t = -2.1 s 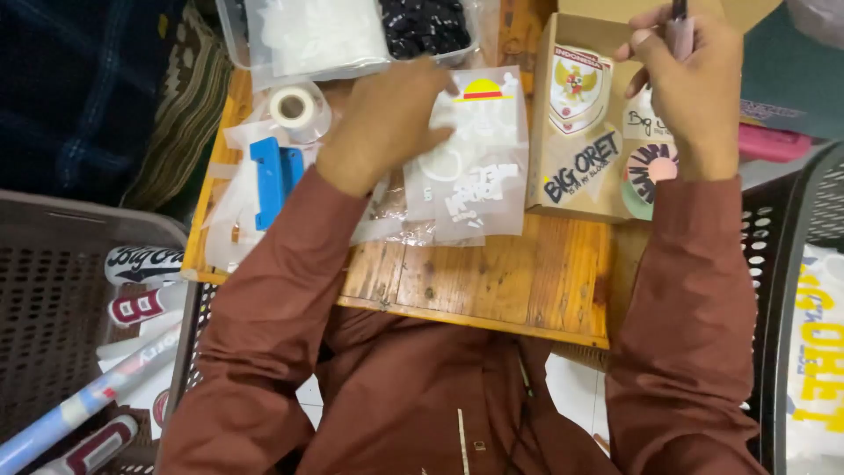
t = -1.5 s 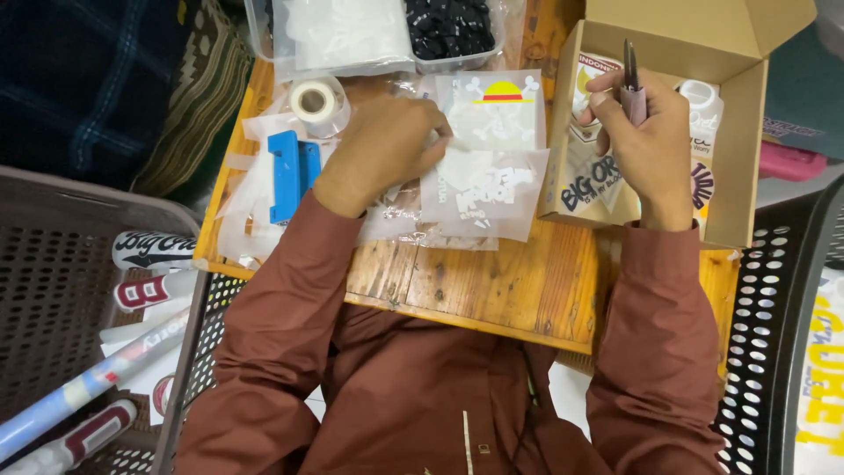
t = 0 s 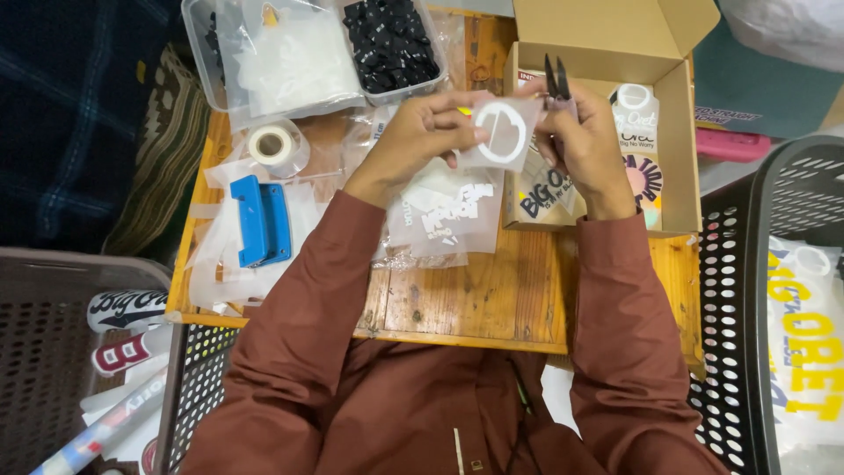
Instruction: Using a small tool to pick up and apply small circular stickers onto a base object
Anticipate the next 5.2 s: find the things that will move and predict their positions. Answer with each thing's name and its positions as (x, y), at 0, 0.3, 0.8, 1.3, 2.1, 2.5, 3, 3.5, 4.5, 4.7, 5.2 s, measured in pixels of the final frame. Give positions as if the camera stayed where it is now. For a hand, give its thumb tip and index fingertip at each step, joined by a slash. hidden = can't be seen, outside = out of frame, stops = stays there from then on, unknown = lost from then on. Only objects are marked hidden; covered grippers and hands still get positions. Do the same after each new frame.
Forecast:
translucent sticker with white ring: (500, 133) (491, 99) (497, 86) (463, 98) (454, 93) (459, 102) (461, 107) stops
pink-handled thread snips: (559, 92) (555, 94) (559, 89) (558, 90) (499, 127) (503, 130) stops
left hand: (484, 136)/(492, 99) (474, 111)/(467, 90) (478, 107)/(470, 108) (479, 112)/(474, 107) (477, 100)/(473, 93) (478, 101)/(478, 108) (480, 105)/(483, 112) (480, 106)/(480, 116) stops
right hand: (538, 114)/(518, 102) (520, 105)/(526, 104) (521, 106)/(530, 93) (532, 86)/(531, 109) (506, 102)/(503, 135) (506, 104)/(503, 134) (508, 102)/(499, 135) (508, 106)/(499, 132) (509, 107)/(503, 134) (508, 106)/(500, 133) (510, 111)/(519, 140)

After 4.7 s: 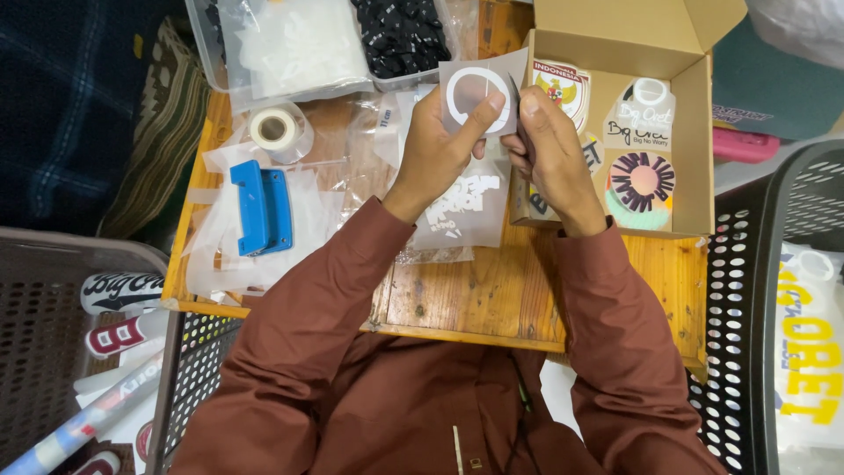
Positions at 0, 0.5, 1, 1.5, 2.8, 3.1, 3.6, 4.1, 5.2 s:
translucent sticker with white ring: (479, 99) (480, 101) (484, 107) (487, 112) (497, 129) (503, 135) (503, 135) (502, 135) (496, 128)
left hand: (500, 96)/(497, 106) (501, 101)/(496, 109) (504, 107)/(500, 115) (509, 112)/(505, 120) (509, 115)/(507, 138) (513, 123)/(511, 136) (515, 123)/(515, 134) (515, 124)/(514, 133) (506, 118)/(508, 113)
right hand: (527, 97)/(515, 124) (527, 102)/(535, 134) (529, 105)/(534, 139) (529, 104)/(538, 140) (539, 104)/(506, 107) (535, 102)/(509, 112) (532, 106)/(509, 94) (535, 106)/(511, 95) (549, 104)/(518, 80)

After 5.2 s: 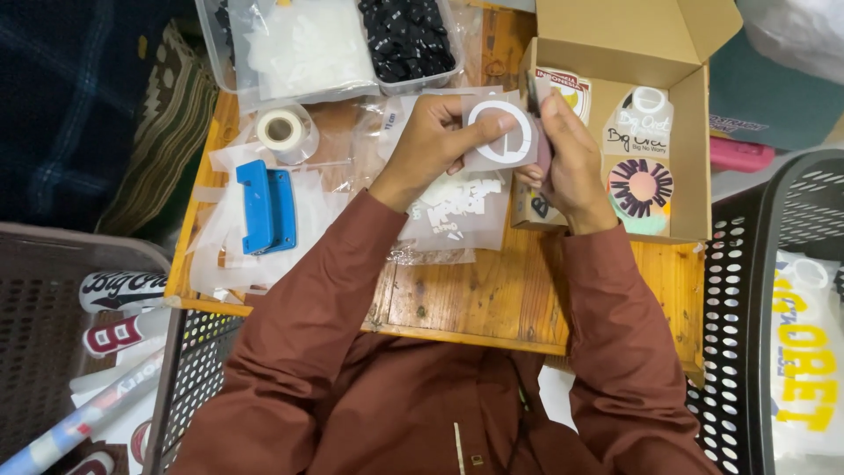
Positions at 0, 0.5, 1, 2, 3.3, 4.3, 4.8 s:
translucent sticker with white ring: (500, 131) (469, 95) (492, 96) (486, 104) (492, 114) (491, 124) (493, 130)
pink-handled thread snips: (538, 121) (507, 158) (572, 96) (529, 125) stops
left hand: (510, 120)/(511, 116) (472, 80)/(476, 82) (485, 90)/(466, 94) (496, 92)/(498, 92) (500, 103)/(499, 110) (506, 113)/(490, 124) (507, 118)/(500, 121)
right hand: (551, 108)/(521, 84) (481, 171)/(485, 110) (546, 99)/(531, 100) (541, 98)/(510, 94) (543, 100)/(511, 94) (537, 109)/(526, 116) (542, 118)/(528, 130)

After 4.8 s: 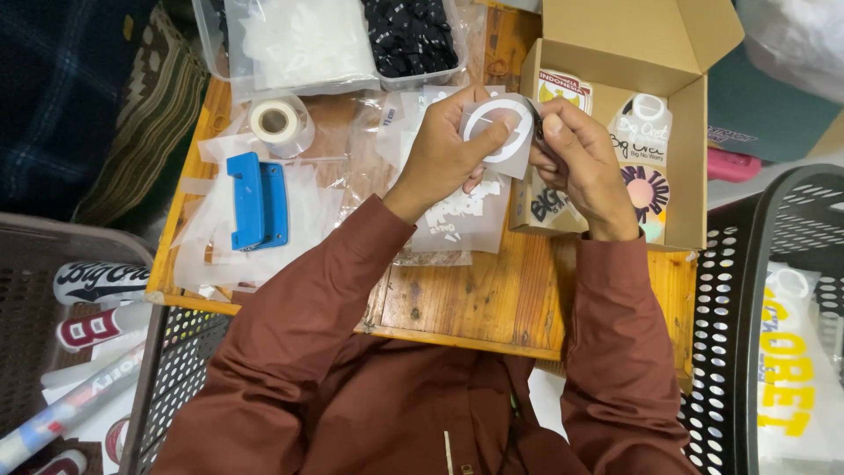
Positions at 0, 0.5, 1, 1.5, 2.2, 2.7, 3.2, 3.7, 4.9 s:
translucent sticker with white ring: (498, 132) (501, 137) (504, 139) (506, 145) (515, 138) (513, 107) (492, 87) (498, 95) (512, 115)
pink-handled thread snips: (538, 128) (541, 130) (542, 130) (545, 134) (553, 128) (559, 118) (545, 123) (546, 127) (553, 125)
left hand: (514, 121)/(505, 124) (517, 127)/(507, 132) (519, 130)/(506, 136) (512, 142)/(503, 144) (519, 135)/(518, 134) (515, 113)/(507, 116) (493, 91)/(480, 87) (497, 104)/(484, 89) (516, 128)/(515, 78)
right hand: (549, 122)/(533, 134) (553, 127)/(543, 141) (551, 124)/(541, 146) (556, 128)/(535, 145) (569, 119)/(543, 117) (575, 107)/(551, 102) (558, 106)/(528, 103) (557, 101)/(525, 100) (564, 103)/(549, 132)

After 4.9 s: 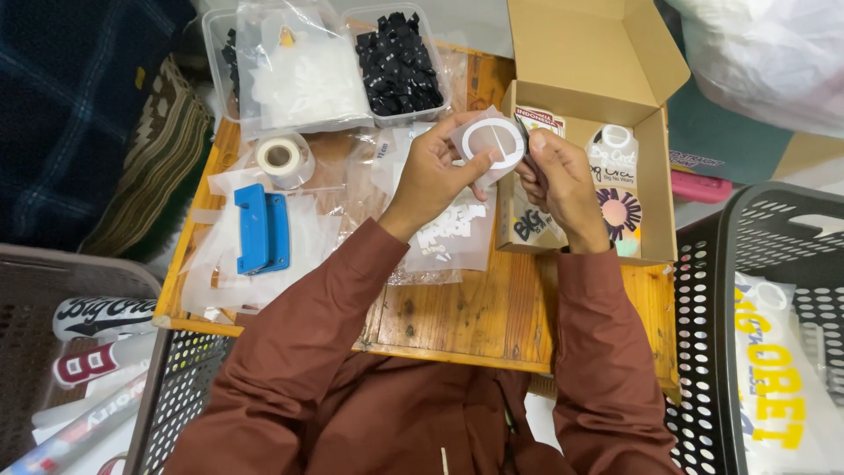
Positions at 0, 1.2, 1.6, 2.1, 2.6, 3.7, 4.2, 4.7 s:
translucent sticker with white ring: (491, 145) (498, 154) (499, 158) (498, 162) (499, 165) (497, 158) (530, 122) (536, 119)
pink-handled thread snips: (529, 153) (530, 150) (531, 152) (529, 153) (530, 155) (551, 147) (584, 127) (590, 126)
left hand: (495, 156)/(492, 114) (499, 160)/(504, 115) (501, 165)/(509, 119) (501, 169)/(511, 121) (500, 173)/(512, 123) (501, 171)/(505, 119) (473, 214)/(488, 199) (473, 156)/(479, 155)
right hand: (537, 134)/(525, 159) (542, 142)/(526, 164) (540, 146)/(524, 168) (539, 148)/(523, 167) (538, 148)/(517, 166) (521, 158)/(528, 169) (554, 129)/(558, 139) (561, 126)/(564, 135)

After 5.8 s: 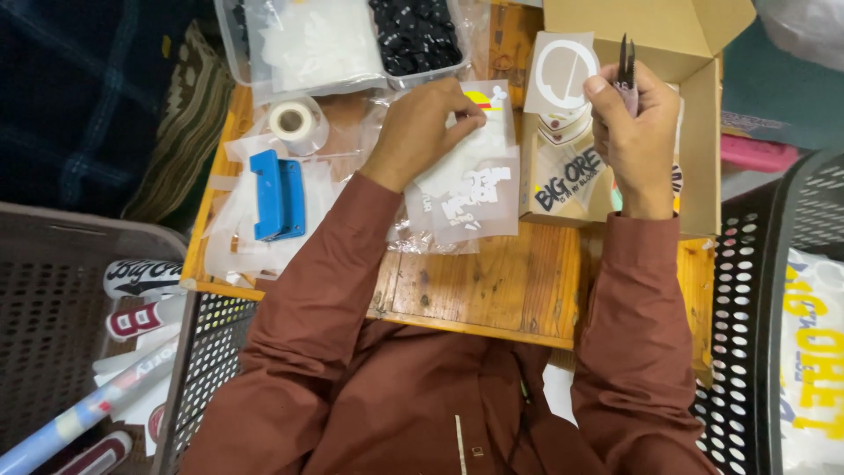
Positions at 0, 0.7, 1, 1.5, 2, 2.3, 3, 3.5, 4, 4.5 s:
translucent sticker with white ring: (564, 73) (562, 74) (560, 77) (553, 84) (550, 87) (536, 104) (510, 97) (501, 99) (490, 86) (501, 103)
pink-handled thread snips: (626, 79) (626, 78) (624, 81) (616, 85) (612, 91) (599, 95) (581, 101) (580, 95) (533, 123) (541, 121)
left hand: (483, 120)/(479, 120) (299, 187)/(298, 186) (293, 205)/(298, 213) (325, 199)/(309, 204) (520, 111)/(499, 24) (511, 101)/(513, 81) (510, 120)/(501, 86) (511, 109)/(510, 90) (501, 90)/(500, 75) (518, 109)/(511, 93)
right hand: (588, 81)/(594, 93) (586, 80)/(594, 100) (585, 82)/(595, 99) (577, 88)/(587, 101) (575, 94)/(582, 103) (564, 97)/(568, 109) (549, 109)/(554, 116) (558, 89)/(549, 105) (541, 93)/(520, 113) (550, 92)/(530, 119)

